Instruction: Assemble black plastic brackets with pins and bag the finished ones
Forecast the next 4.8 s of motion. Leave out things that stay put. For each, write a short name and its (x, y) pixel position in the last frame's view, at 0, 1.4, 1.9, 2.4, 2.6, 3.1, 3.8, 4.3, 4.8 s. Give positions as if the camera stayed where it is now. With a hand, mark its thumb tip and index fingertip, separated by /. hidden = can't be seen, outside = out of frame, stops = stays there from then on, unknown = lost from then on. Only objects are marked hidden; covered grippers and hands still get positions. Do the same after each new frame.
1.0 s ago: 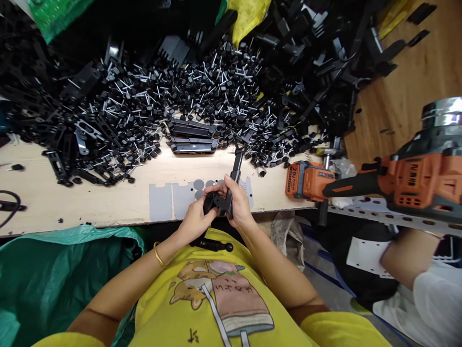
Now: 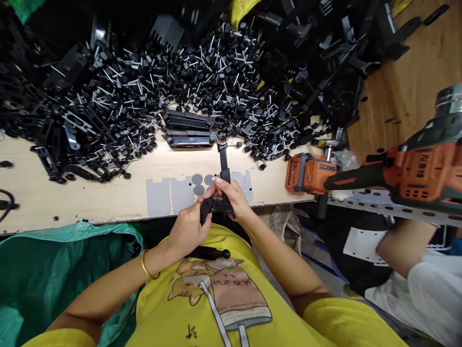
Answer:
black folding plastic bracket: (217, 203) (218, 206) (217, 195) (209, 183) (210, 181) (207, 180) (206, 178) stops
metal pin with black head: hidden hidden hidden hidden hidden hidden (147, 146) (161, 181) (171, 181)
metal pin with black head: hidden hidden (237, 145) (237, 145) (237, 145) (232, 147) (220, 174) (212, 173) hidden
left hand: (208, 213)/(207, 213) (206, 221)/(209, 212) (203, 202)/(210, 197) (201, 185)/(207, 175) (202, 185)/(207, 175) (206, 185)/(210, 173) (152, 148)/(153, 146) (160, 179)/(158, 176) (172, 183)/(173, 178)
right hand: (217, 178)/(216, 197) (221, 180)/(220, 198) (229, 182)/(227, 193) (210, 188)/(210, 174) (211, 189)/(210, 176) (229, 157)/(228, 151) (224, 174)/(220, 175) (209, 176)/(210, 171) (217, 184)/(212, 170)

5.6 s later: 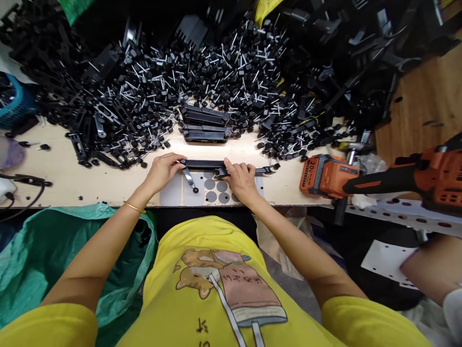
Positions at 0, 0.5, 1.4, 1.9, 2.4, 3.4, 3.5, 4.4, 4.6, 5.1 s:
black folding plastic bracket: (215, 166) (219, 167) (216, 178) (213, 235) (221, 195) (215, 145) (214, 147) (199, 146) stops
black plastic bracket channel body: hidden hidden hidden hidden hidden hidden outside (217, 170) (217, 169) (221, 175)
short black plastic link: hidden hidden hidden hidden hidden hidden hidden (100, 52) (176, 153) (206, 176)
left hand: (185, 166)/(187, 161) (194, 190)/(208, 160) (203, 185)/(209, 168) (214, 261)/(221, 220) (222, 201)/(223, 165) (222, 154)/(220, 111) (219, 156)/(220, 111) (107, 64)/(99, 58) (174, 156)/(174, 145) (208, 183)/(201, 181)
right hand: (227, 176)/(223, 160) (230, 176)/(229, 156) (223, 191)/(216, 165) (229, 268)/(242, 255) unknown

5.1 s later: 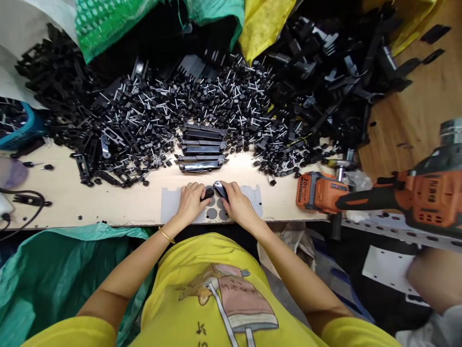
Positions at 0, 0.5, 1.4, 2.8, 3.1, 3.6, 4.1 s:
short black plastic link: (208, 193) (208, 192) (210, 192) (216, 187) (209, 187) hidden hidden
black forked plastic bracket arm: hidden hidden hidden hidden hidden (302, 104) (269, 169)
left hand: (210, 199)/(204, 198) (211, 194)/(211, 187) (214, 192)/(214, 186) (220, 188)/(222, 182) (210, 190)/(215, 177) (217, 190)/(222, 189) (222, 190)/(220, 188)
right hand: (223, 199)/(220, 183) (225, 201)/(221, 184) (227, 201)/(222, 182) (228, 201)/(223, 178) (267, 154)/(265, 147) (289, 108)/(307, 94) (268, 188)/(281, 186)

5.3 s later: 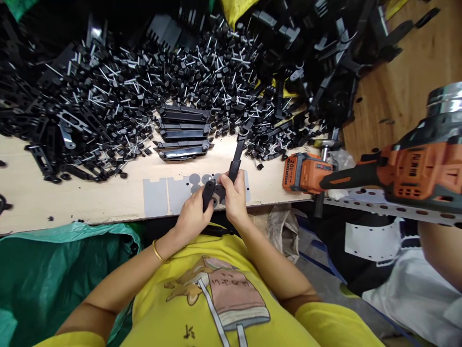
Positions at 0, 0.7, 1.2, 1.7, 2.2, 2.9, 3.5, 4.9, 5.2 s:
black plastic bracket channel body: (207, 196) (211, 209) (212, 208) (197, 188) (193, 183) stops
short black plastic link: hidden (211, 251) (214, 250) (182, 218) (172, 206) (177, 196) stops
black forked plastic bracket arm: hidden (232, 168) (228, 174) (236, 177) (229, 181) stops
metal pin with black head: hidden hidden hidden hidden hidden (151, 135) (153, 175) (170, 181) hidden
metal pin with black head: hidden hidden hidden hidden hidden hidden (226, 129) (223, 172) (224, 172)
left hand: (210, 201)/(212, 189) (209, 214)/(213, 203) (210, 215)/(213, 204) (193, 194)/(201, 186) (190, 184)/(199, 176) (149, 140)/(150, 135) (163, 178)/(157, 170) (173, 186)/(177, 176) (173, 186)/(177, 177)

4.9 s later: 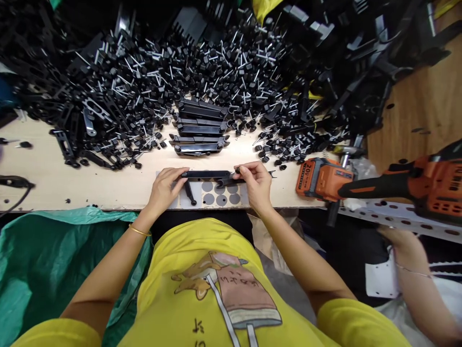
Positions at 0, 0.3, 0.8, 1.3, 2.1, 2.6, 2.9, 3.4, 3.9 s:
black plastic bracket channel body: (206, 174) (207, 175) (205, 173) (205, 173) (209, 180) (207, 196) (204, 203) (201, 256) (225, 236)
black forked plastic bracket arm: (242, 178) (242, 179) (244, 177) (235, 180) (226, 187) (227, 203) (221, 210) (227, 255) (250, 230)
metal pin with black head: (237, 170) (239, 169) (227, 173) hidden hidden hidden hidden hidden hidden
left hand: (185, 179)/(189, 170) (185, 179)/(189, 170) (186, 178)/(189, 170) (187, 178)/(189, 169) (197, 207)/(213, 172) (203, 215)/(213, 185) (198, 207)/(213, 188) (217, 305)/(211, 252) (239, 261)/(232, 213)
right hand: (241, 168)/(241, 170) (242, 165)/(244, 169) (228, 172)/(231, 176) (225, 173)/(229, 169) (226, 197)/(228, 189) (229, 212)/(231, 203) (219, 224)/(222, 212) (210, 298)/(237, 274) (200, 191)/(186, 190)

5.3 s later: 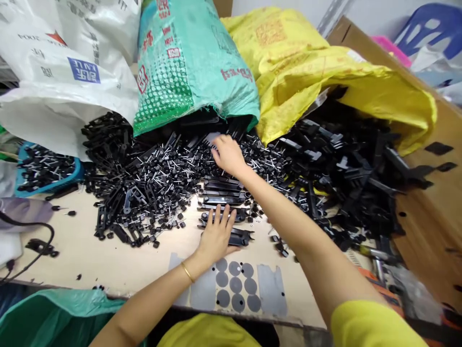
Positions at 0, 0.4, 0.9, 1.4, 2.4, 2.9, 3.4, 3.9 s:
black plastic bracket channel body: hidden (212, 109) (219, 124) (248, 281) (246, 268) stops
short black plastic link: hidden hidden hidden (193, 266) (231, 263) (236, 260) (236, 258) (236, 256)
left hand: (242, 248)/(235, 210) (241, 261)/(236, 218) (148, 195)/(131, 183) (196, 267)/(200, 252) (230, 269)/(230, 256) (236, 265)/(235, 254) (236, 265)/(234, 255) (239, 264)/(239, 258)
right hand: (213, 149)/(211, 145) (212, 118)/(208, 117) (221, 141)/(227, 139) (262, 302)/(267, 300) (241, 273)/(239, 262) (243, 271)/(242, 262) stops

